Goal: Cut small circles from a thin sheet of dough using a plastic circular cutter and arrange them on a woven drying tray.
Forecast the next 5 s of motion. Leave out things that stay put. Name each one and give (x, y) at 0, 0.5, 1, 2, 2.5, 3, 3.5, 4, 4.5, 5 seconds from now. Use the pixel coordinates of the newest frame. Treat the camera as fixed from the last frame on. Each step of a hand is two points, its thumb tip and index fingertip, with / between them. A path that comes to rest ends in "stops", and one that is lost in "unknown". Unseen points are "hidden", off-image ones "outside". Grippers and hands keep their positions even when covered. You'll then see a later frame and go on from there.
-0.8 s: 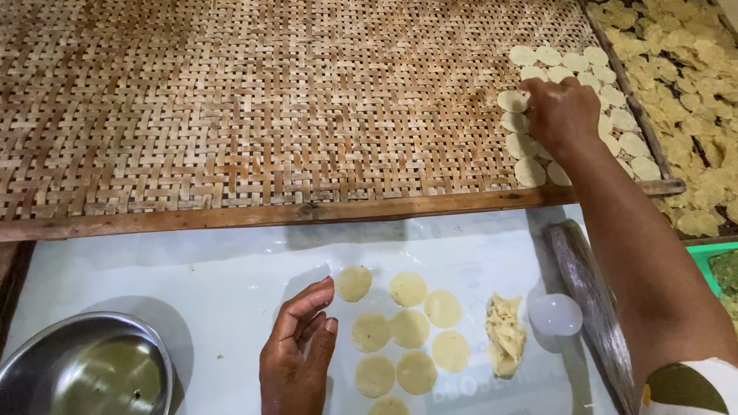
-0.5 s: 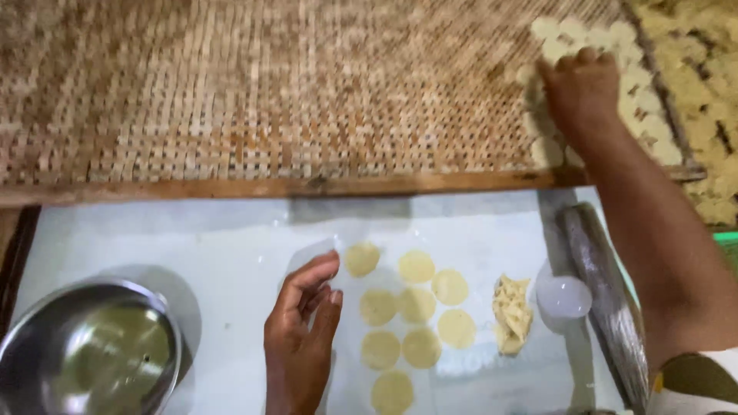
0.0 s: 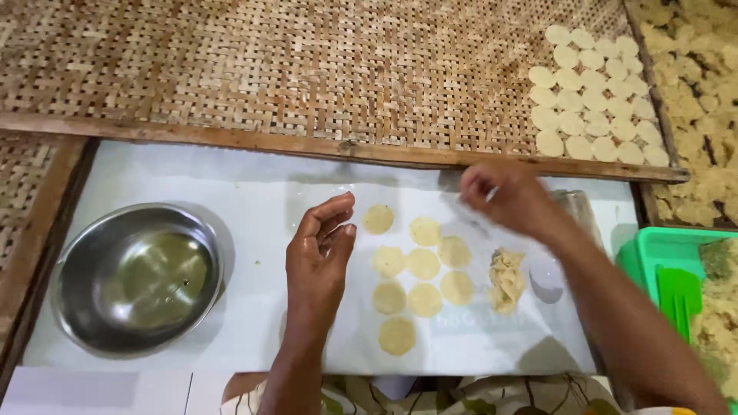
round dough disc: (424, 232) (426, 231) (427, 231) (535, 45) (540, 59) stops
left hand: (352, 230)/(348, 202) (344, 233)/(340, 207) (344, 233)/(340, 205) (341, 254)/(342, 233) (339, 252)/(338, 235) (338, 252)/(339, 234) (338, 254)/(339, 235) (339, 255)/(340, 241) (343, 251)/(343, 231) (342, 238)/(340, 213)
right hand: (467, 197)/(468, 189) (405, 249)/(414, 234) (440, 227)/(433, 208) (551, 44)/(557, 33) (555, 59)/(562, 45) (551, 61)/(559, 48) (551, 71)/(562, 54) (558, 67)/(557, 51) (571, 60)/(564, 49) (505, 221)/(507, 207)

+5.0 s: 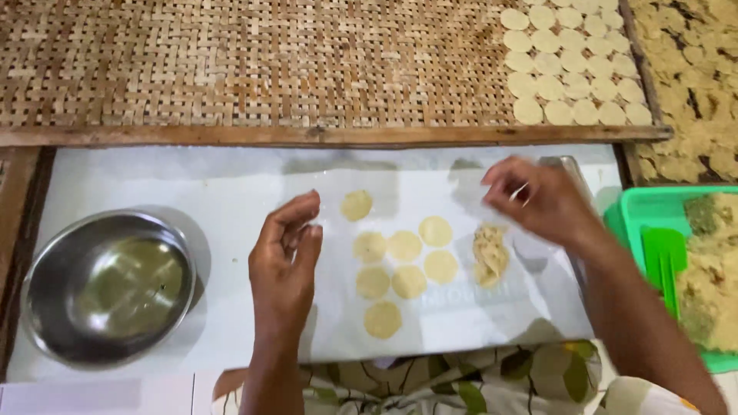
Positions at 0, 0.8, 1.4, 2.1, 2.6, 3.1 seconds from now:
round dough disc: (441, 266) hidden hidden hidden hidden (480, 245)
right hand: (488, 200)/(489, 186) (423, 279)/(438, 274) (441, 282)/(430, 270) (441, 284)/(431, 277) (434, 277)/(438, 268) (502, 242)/(500, 227)

